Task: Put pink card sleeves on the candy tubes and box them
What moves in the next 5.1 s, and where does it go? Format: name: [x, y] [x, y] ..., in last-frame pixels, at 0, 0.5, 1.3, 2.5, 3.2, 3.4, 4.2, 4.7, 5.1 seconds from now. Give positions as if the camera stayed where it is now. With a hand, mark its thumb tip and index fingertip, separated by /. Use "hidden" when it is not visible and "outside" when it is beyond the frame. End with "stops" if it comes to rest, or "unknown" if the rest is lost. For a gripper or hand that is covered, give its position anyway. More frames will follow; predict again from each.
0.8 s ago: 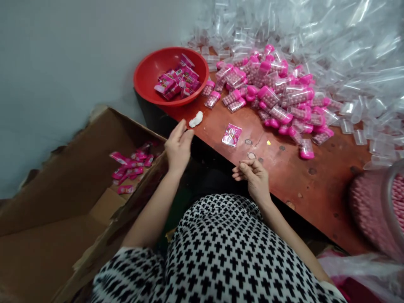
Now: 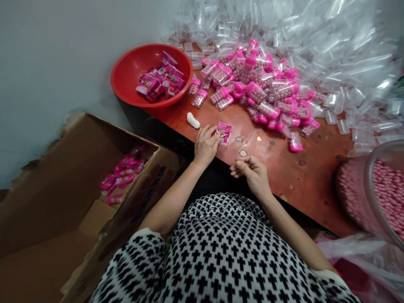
pink card sleeve: [223, 133] [243, 145] [240, 150] [243, 139] [244, 143] [241, 148] hidden hidden hidden
pink-capped candy tube: [295, 142] [295, 142] [286, 151] [248, 159] [247, 157] [242, 154] hidden hidden hidden
pink card sleeve: hidden [223, 133] [223, 133] [223, 133] [223, 133] [223, 133] [223, 133] [242, 139] [240, 152]
left hand: [222, 139]/[224, 135] [239, 147]/[236, 144] [236, 144]/[234, 147] [251, 149]/[246, 153] [250, 152]/[245, 159] [251, 158]/[241, 167] [224, 138]/[226, 132] [237, 144]/[233, 135] [245, 152]/[239, 154]
right hand: [236, 160]/[237, 162] [243, 143]/[247, 136] [288, 158]/[294, 154] [241, 166]/[241, 169] [248, 166]/[245, 162] [245, 160]/[246, 162] [241, 157]/[241, 165] [242, 141]/[247, 134] [278, 121]/[281, 125]

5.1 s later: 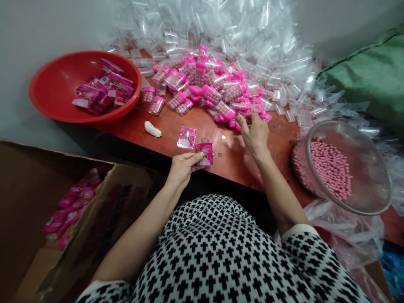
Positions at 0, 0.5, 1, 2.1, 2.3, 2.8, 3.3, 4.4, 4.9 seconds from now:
pink card sleeve: [203, 154] [194, 144] [198, 142] [211, 142] [208, 141] [212, 152] [195, 141] [30, 196] hidden
pink-capped candy tube: [243, 125] [240, 135] [209, 160] [212, 160] [210, 159] [209, 165] [203, 156] [34, 200] hidden
left hand: [207, 153]/[204, 156] [190, 142]/[190, 145] [199, 140]/[200, 147] [219, 152]/[216, 158] [216, 152]/[214, 158] [217, 162]/[215, 168] [204, 144]/[204, 152] [131, 149]/[139, 136] [188, 141]/[189, 137]
right hand: [233, 120]/[238, 122] [236, 137]/[236, 141] [208, 164]/[208, 163] [212, 161]/[213, 164] [213, 161]/[212, 164] [214, 135]/[218, 144] [204, 165]/[209, 164] [204, 156]/[210, 159] [200, 147]/[208, 147]

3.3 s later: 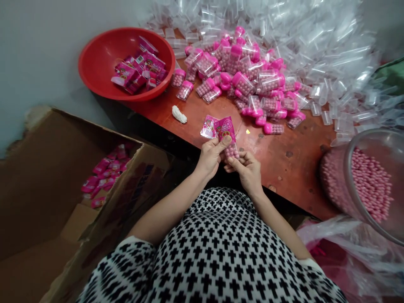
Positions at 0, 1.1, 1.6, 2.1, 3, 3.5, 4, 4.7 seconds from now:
pink card sleeve: [225, 130] [80, 159] hidden hidden hidden hidden hidden hidden
pink-capped candy tube: [230, 148] [82, 164] hidden hidden hidden hidden hidden hidden
pink card sleeve: [209, 127] [209, 127] [213, 126] [230, 142] [221, 135] [230, 132] [235, 133] [226, 137]
pink-capped candy tube: [273, 129] [273, 129] [273, 129] [273, 129] [231, 155] [234, 153] [235, 152] [229, 145]
left hand: [234, 135]/[230, 144] [162, 130]/[168, 118] [212, 130]/[212, 126] unknown
right hand: [228, 158]/[232, 156] [229, 147]/[233, 152] [227, 138]/[232, 139] [233, 139]/[235, 132] [228, 161]/[228, 162] [230, 158]/[230, 158] [233, 155]/[232, 159] [232, 151]/[237, 147]

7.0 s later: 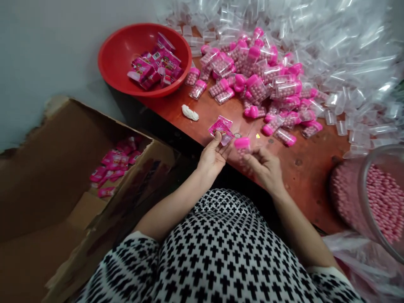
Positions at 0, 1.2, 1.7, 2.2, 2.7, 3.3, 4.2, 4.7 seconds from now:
pink card sleeve: [223, 135] [243, 133] [245, 135] [236, 138] [86, 131] hidden hidden hidden
pink-capped candy tube: [243, 152] [243, 154] [245, 147] [239, 146] [93, 130] hidden hidden hidden
pink card sleeve: [219, 124] [219, 124] [219, 124] [219, 124] [219, 124] [225, 128] [226, 136] [222, 132]
left hand: [222, 130]/[221, 135] [249, 143]/[244, 148] [252, 144]/[247, 150] [246, 149]/[244, 151] [154, 130]/[172, 111] [225, 132]/[227, 132] [227, 138]/[223, 140] [223, 132]/[220, 135]
right hand: [246, 153]/[246, 154] [245, 152]/[244, 152] [247, 151]/[253, 154] [244, 153]/[247, 152] [248, 147]/[247, 149] [238, 137]/[242, 133] [228, 134]/[235, 127] [224, 131]/[231, 126]

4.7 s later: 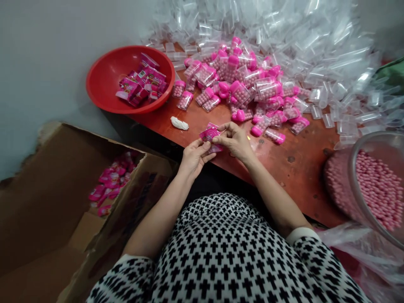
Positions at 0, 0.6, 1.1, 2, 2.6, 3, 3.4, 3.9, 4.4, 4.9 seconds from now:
pink card sleeve: [211, 138] [206, 138] [223, 150] [225, 153] [224, 147] [228, 146] [230, 141] [235, 141] [239, 149] [224, 152]
pink-capped candy tube: [274, 136] [274, 136] [274, 136] [287, 156] [257, 159] [238, 162] [239, 161] [239, 158] [241, 159] [226, 158]
left hand: [211, 138]/[209, 141] [199, 136]/[198, 142] [223, 148]/[219, 150] [227, 145]/[221, 152] [223, 141]/[221, 145] [226, 140]/[225, 145] [239, 144]/[233, 148] [244, 150]/[239, 154] [247, 158]/[242, 162] [231, 164]/[228, 167]
right hand: [212, 138]/[219, 131] [217, 132]/[219, 127] [220, 145]/[223, 137] [284, 159]/[289, 153] [266, 163]/[268, 152] [242, 170]/[246, 161] [241, 167]/[245, 160] [242, 165]/[243, 160] [244, 164]/[247, 160] [231, 166]/[236, 160]

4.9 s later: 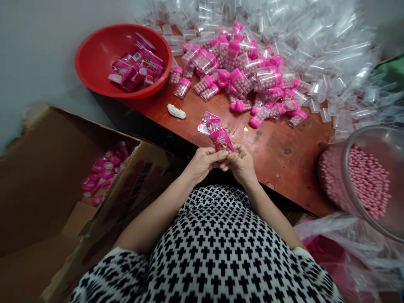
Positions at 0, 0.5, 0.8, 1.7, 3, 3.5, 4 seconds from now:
pink card sleeve: [210, 123] [212, 126] [214, 124] [224, 141] [231, 130] [233, 130] [226, 134]
pink-capped candy tube: [259, 118] [259, 118] [259, 118] [261, 122] [235, 151] [235, 147] [228, 142]
left hand: [228, 151]/[225, 155] [214, 134]/[208, 123] [216, 134]/[217, 129] [226, 136]/[223, 142] [239, 138]/[232, 146] [239, 138]/[236, 144] [233, 146]/[232, 151]
right hand: [228, 154]/[232, 150] [227, 148]/[229, 151] [228, 133]/[234, 133] [263, 121]/[258, 117] [235, 152]/[245, 147] [235, 150]/[246, 146] [229, 148]/[238, 147]

